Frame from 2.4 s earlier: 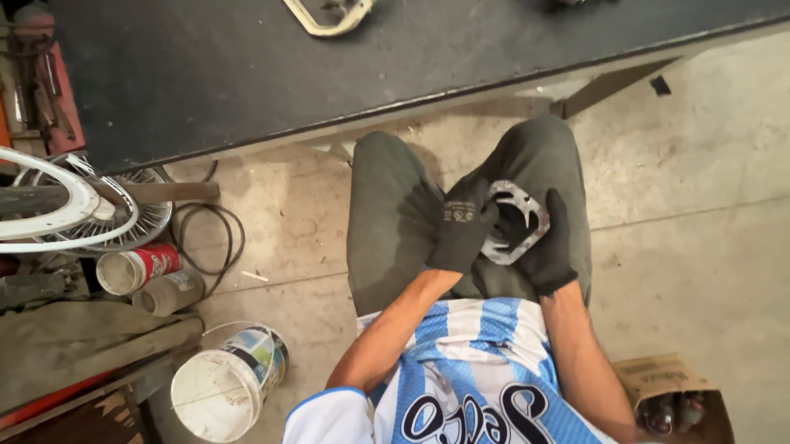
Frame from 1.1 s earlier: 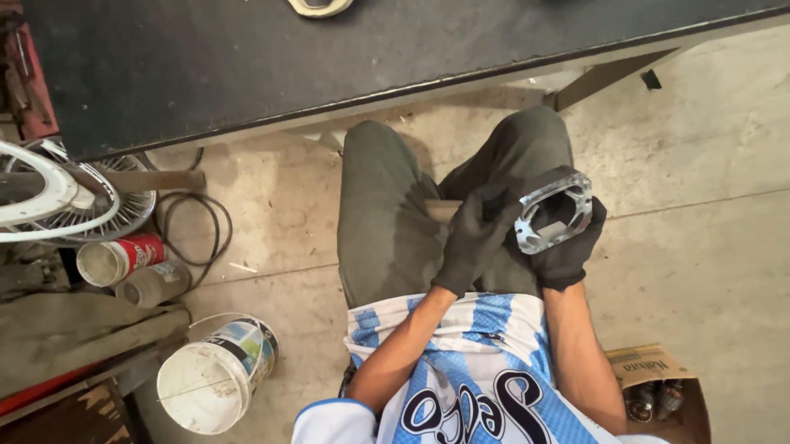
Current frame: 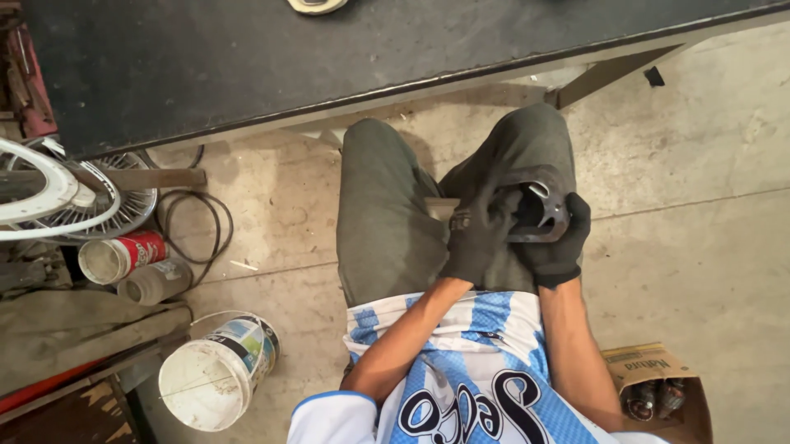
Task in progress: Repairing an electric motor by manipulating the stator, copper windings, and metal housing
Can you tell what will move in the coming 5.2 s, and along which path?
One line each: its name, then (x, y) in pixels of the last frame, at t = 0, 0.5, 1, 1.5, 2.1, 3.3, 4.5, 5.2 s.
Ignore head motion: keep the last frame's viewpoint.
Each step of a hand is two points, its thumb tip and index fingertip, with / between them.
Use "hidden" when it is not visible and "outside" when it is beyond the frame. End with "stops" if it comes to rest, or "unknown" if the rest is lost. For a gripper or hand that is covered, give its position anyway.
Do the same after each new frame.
laminated steel stator core: (531, 207) (577, 195) (570, 180) (555, 181) (540, 191) (575, 186) (590, 172) (588, 168)
pale blue insulation strip: hidden hidden hidden hidden (525, 180) (557, 174) (521, 248) (411, 139)
left hand: (507, 204)/(496, 172) (549, 229)/(569, 193) (545, 169)/(544, 149) (542, 175)/(542, 160) (515, 199)/(506, 207) (543, 197)/(540, 150) (525, 210)/(510, 199) (428, 128)/(412, 94)
right hand: (572, 200)/(542, 182) (586, 197)/(593, 169) (592, 163)/(582, 151) (576, 163)/(562, 150) (565, 178)/(558, 162) (620, 171)/(598, 164) (650, 154)/(636, 168) (645, 162)/(623, 169)

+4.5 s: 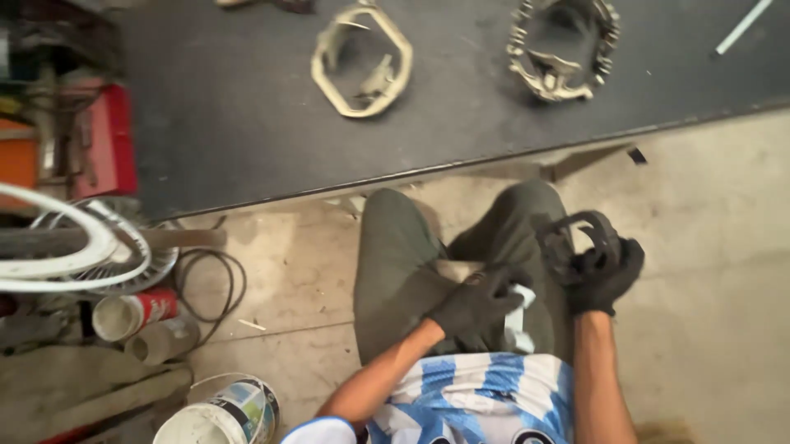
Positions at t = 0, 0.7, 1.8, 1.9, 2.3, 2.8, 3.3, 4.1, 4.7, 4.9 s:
laminated steel stator core: (580, 249) (578, 245) (462, 279) (453, 291) (465, 338) (494, 374) (480, 436) (506, 399) (504, 399) (508, 430)
pale blue insulation strip: (520, 317) (423, 218) hidden hidden hidden hidden hidden hidden hidden hidden
left hand: (522, 281)/(508, 271) (437, 209)/(425, 183) (456, 324)/(417, 250) (469, 324)/(393, 256) (480, 399)/(422, 275) (493, 440)/(461, 313) outside/(471, 376) (472, 329)/(492, 319) outside/(500, 343) outside/(506, 374)
right hand: (632, 236)/(621, 247) (628, 242)/(609, 248) (494, 315)/(501, 282) (490, 330)/(503, 289) (490, 386)/(487, 328) (495, 436)/(493, 305) outside/(471, 351) outside/(481, 342) (523, 410)/(487, 378) outside/(475, 406)

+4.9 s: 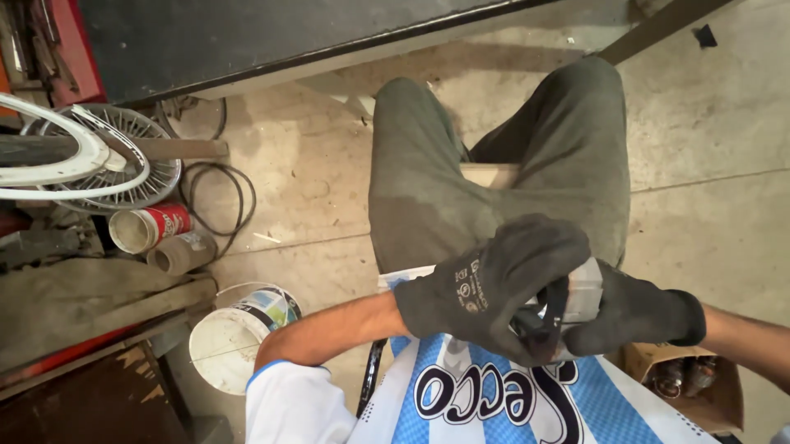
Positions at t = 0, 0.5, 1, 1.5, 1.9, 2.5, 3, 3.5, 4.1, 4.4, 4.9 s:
laminated steel stator core: (568, 308) (552, 291) (555, 252) (552, 250) (548, 250) (546, 251) (562, 246) (549, 269) (529, 243) (521, 231) (361, 198)
left hand: (547, 344)/(578, 246) (537, 365)/(566, 244) (531, 305)/(545, 285) (522, 296)/(524, 283) (515, 290)/(516, 275) (518, 296)/(511, 285) (524, 297)/(535, 279) (537, 324)/(566, 280) (521, 303)/(520, 277) (510, 281)/(509, 256) (372, 191)/(390, 190)
right hand: (582, 344)/(525, 288) (573, 326)/(525, 261) (553, 320)/(551, 201) (542, 317)/(559, 192) (535, 305)/(559, 193) (535, 312)/(555, 195) (554, 308)/(561, 191) (528, 309)/(507, 202) (519, 317)/(542, 187) (521, 318)/(546, 189) (447, 178)/(468, 185)

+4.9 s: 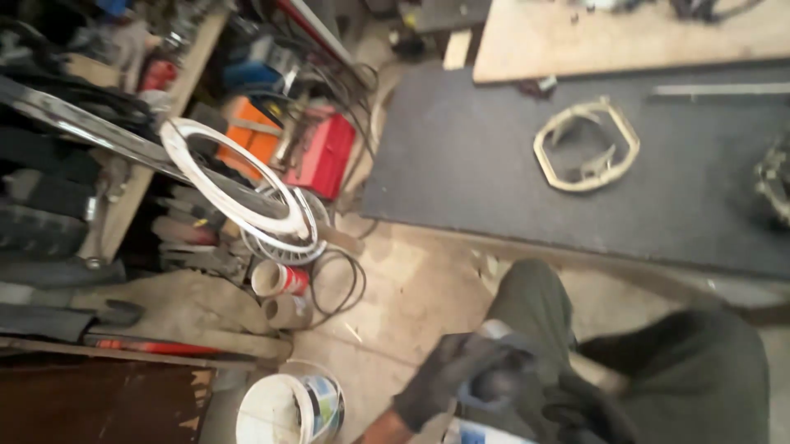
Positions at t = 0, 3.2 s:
laminated steel stator core: (496, 370) outside
beige plastic winding frame with terminals: (775, 180) (778, 20)
left hand: (493, 357)/(504, 360) (718, 67)/(743, 42)
right hand: (559, 374)/(576, 390) (587, 332)/(584, 328)

